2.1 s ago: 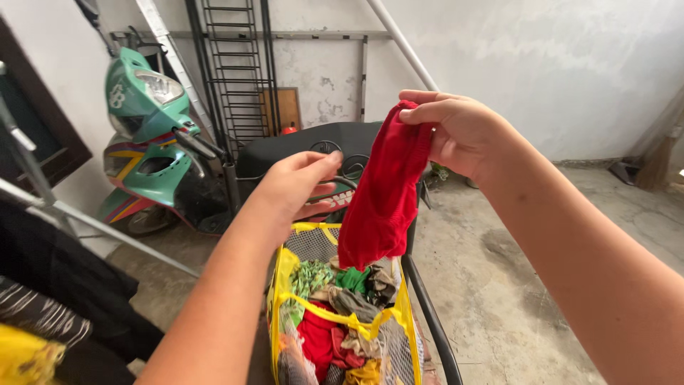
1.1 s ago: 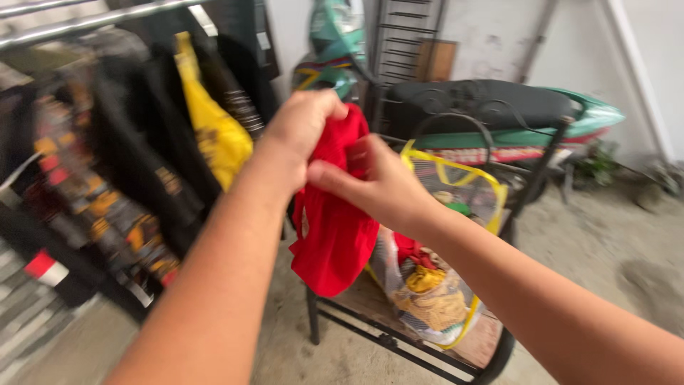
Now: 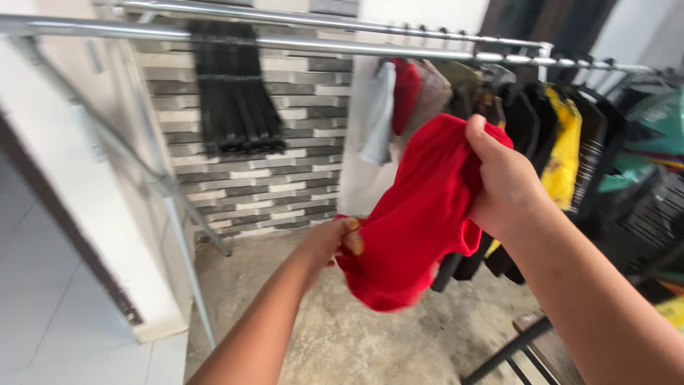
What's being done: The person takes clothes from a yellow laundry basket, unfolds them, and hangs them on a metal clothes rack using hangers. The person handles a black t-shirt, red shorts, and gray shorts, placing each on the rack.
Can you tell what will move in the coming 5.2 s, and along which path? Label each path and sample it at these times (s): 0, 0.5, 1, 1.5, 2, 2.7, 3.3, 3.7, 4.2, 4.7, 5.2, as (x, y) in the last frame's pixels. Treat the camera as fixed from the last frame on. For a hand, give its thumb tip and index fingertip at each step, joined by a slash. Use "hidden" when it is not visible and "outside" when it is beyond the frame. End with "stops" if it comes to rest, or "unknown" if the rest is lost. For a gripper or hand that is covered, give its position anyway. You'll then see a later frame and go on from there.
red shorts with cartoon print: (419, 214) (366, 202) (358, 214) (328, 210) (379, 204) (405, 253) (379, 232) (368, 253) (314, 274) (368, 238) (363, 259)
left hand: (346, 212)/(361, 227) (232, 180)/(265, 185) (228, 242)/(228, 224) (252, 202)/(237, 161) (299, 218)/(282, 210) (296, 207)/(305, 215) (262, 211)/(265, 190) (316, 240)/(307, 189) (325, 217)/(320, 226) (415, 158)/(397, 177) (394, 191)/(390, 183)
right hand: (476, 116)/(447, 130) (433, 85)/(418, 100) (400, 103)/(395, 108) (394, 126)/(385, 112) (424, 110)/(412, 109) (502, 157)/(498, 160) (499, 160)/(498, 161) (360, 191)/(345, 177) (332, 143)/(315, 129) (391, 169)/(397, 151) (292, 128)/(296, 124)

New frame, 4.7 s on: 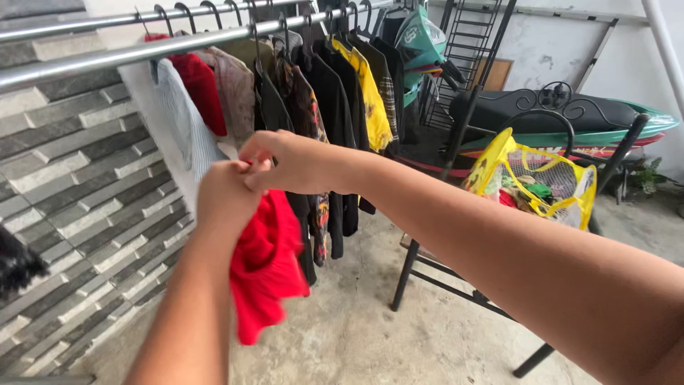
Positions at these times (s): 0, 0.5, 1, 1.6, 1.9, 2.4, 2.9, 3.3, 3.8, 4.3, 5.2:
red shorts with cartoon print: (265, 262) (272, 278) (220, 282) (214, 254) (226, 225) (306, 197) (254, 202) (296, 183) (317, 176) (325, 167) (326, 179)
black plastic hanger: hidden hidden (46, 195) (225, 127) (276, 156) (334, 115) (413, 122) (382, 147) (385, 127) (382, 124) (362, 97)
left hand: (264, 158)/(257, 184) (263, 195)/(254, 189) (218, 201)/(212, 198) (196, 193)/(216, 195) (226, 146)/(248, 145) (232, 159)/(258, 148) (225, 150)/(255, 123) (281, 135)/(314, 114) (323, 102)/(315, 100) (320, 86)/(313, 83) (334, 89)/(318, 108)
right hand: (246, 185)/(242, 160) (81, 201)/(88, 189) (67, 207)/(67, 212) (257, 144)/(245, 148) (269, 193)/(284, 199) (340, 139)/(340, 144) (438, 120)/(430, 117) (420, 140)/(413, 136) (417, 126)/(409, 121) (412, 124)/(403, 118) (403, 111)/(404, 104)

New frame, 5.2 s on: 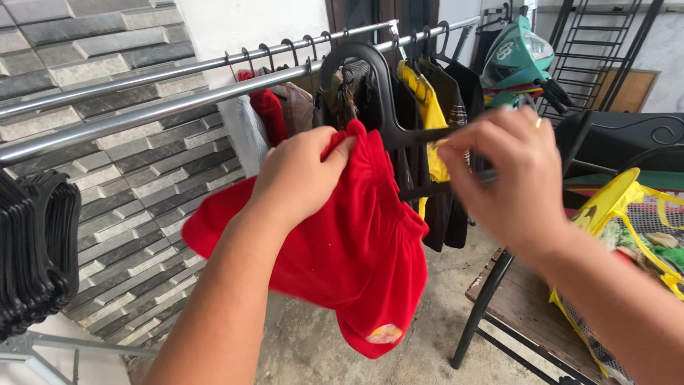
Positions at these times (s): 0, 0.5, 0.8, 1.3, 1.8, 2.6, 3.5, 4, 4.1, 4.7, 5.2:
red shorts with cartoon print: (337, 241) (302, 228) (302, 236) (338, 234) (322, 226) (295, 157) (268, 152) (251, 135) (233, 115) (245, 143) (245, 143)
black plastic hanger: (390, 144) (347, 123) (305, 149) (321, 141) (271, 142) (271, 103) (240, 92) (224, 72) (222, 74) hidden hidden
light blue striped garment: (246, 134) (246, 134) (246, 134) (246, 134) (246, 134) (271, 163) (228, 171) (227, 170) (228, 171) (232, 166) (231, 146)
left hand: (354, 136)/(339, 154) (297, 112)/(287, 144) (259, 146)/(252, 171) (282, 149)/(272, 172) (226, 146)/(222, 161) (267, 96)/(256, 93) (221, 144)/(215, 132) (220, 131)/(219, 119) (222, 129)/(222, 122) (241, 124)/(230, 118) (297, 108)/(294, 95)
right hand: (444, 164)/(448, 156) (394, 261)/(381, 220) (444, 213)/(429, 190) (420, 174)/(411, 165) (315, 173)/(309, 174) (279, 106)/(278, 109) (251, 99)/(251, 100) (232, 90)/(229, 83) (232, 94)/(230, 86) (242, 124)/(240, 124) (316, 113)/(307, 107)

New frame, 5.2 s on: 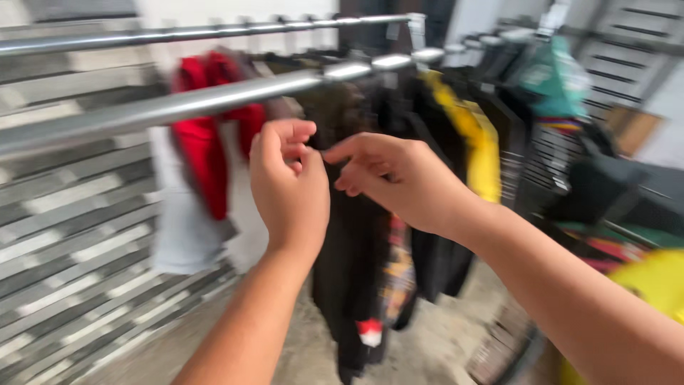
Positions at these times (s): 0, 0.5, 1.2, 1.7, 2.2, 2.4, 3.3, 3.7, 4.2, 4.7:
gray shorts: hidden hidden (681, 357) (681, 357) (681, 357) (681, 357) outside outside outside outside
left hand: (309, 155)/(308, 133) (683, 270)/outside outside outside (678, 343)/(645, 322) outside/(680, 339) outside outside outside outside
right hand: (347, 177)/(329, 161) outside/(675, 343) outside outside outside outside outside outside outside outside

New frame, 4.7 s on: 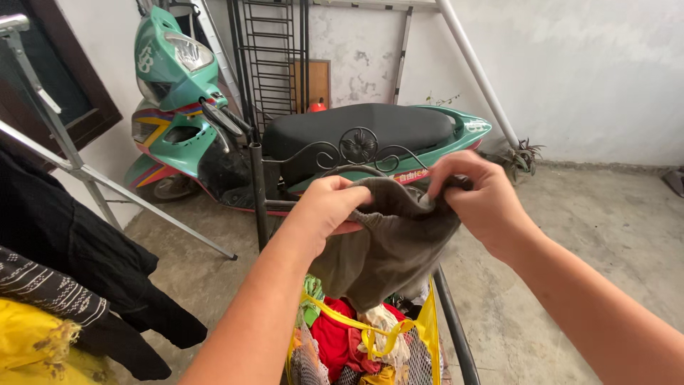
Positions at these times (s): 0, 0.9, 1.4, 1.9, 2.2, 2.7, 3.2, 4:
gray shorts: (383, 244) (359, 248) (381, 218) (393, 230) (402, 223) (430, 199) (433, 209) (393, 271)
left hand: (367, 194)/(365, 194) (415, 163)/(400, 175) (355, 236)/(348, 211) (320, 167)/(326, 164) (295, 161)/(299, 153) (281, 167)/(272, 158) (325, 216)/(337, 212) (327, 218)/(320, 202)
right hand: (451, 199)/(437, 186) (384, 213)/(384, 201) (457, 145)/(448, 165) (449, 169)/(440, 157) (476, 163)/(466, 159) (509, 131)/(498, 125) (488, 123)/(483, 105) (385, 226)/(386, 223)

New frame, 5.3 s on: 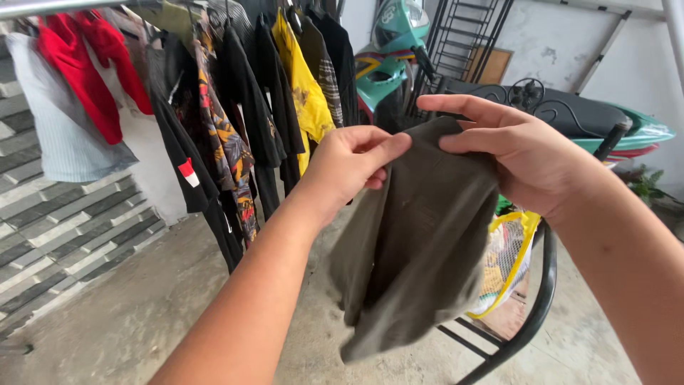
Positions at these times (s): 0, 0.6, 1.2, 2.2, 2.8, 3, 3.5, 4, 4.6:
gray shorts: (419, 241) (449, 244) (322, 275) (164, 287) (13, 309) outside (74, 282) (106, 216) (153, 214)
black plastic hanger: hidden hidden hidden hidden outside outside outside (166, 166) (195, 126)
left hand: (391, 140)/(395, 148) (395, 179)/(385, 164) (300, 178)/(311, 159) (130, 225)/(147, 214) outside outside (39, 198)/(45, 201) (64, 124)/(76, 109) (102, 166)/(124, 139)
right hand: (447, 129)/(420, 105) (523, 105)/(456, 100) (376, 207)/(379, 197) (207, 214)/(207, 215) outside outside (0, 158)/(21, 185) (138, 212)/(178, 215) (198, 173)/(204, 155)

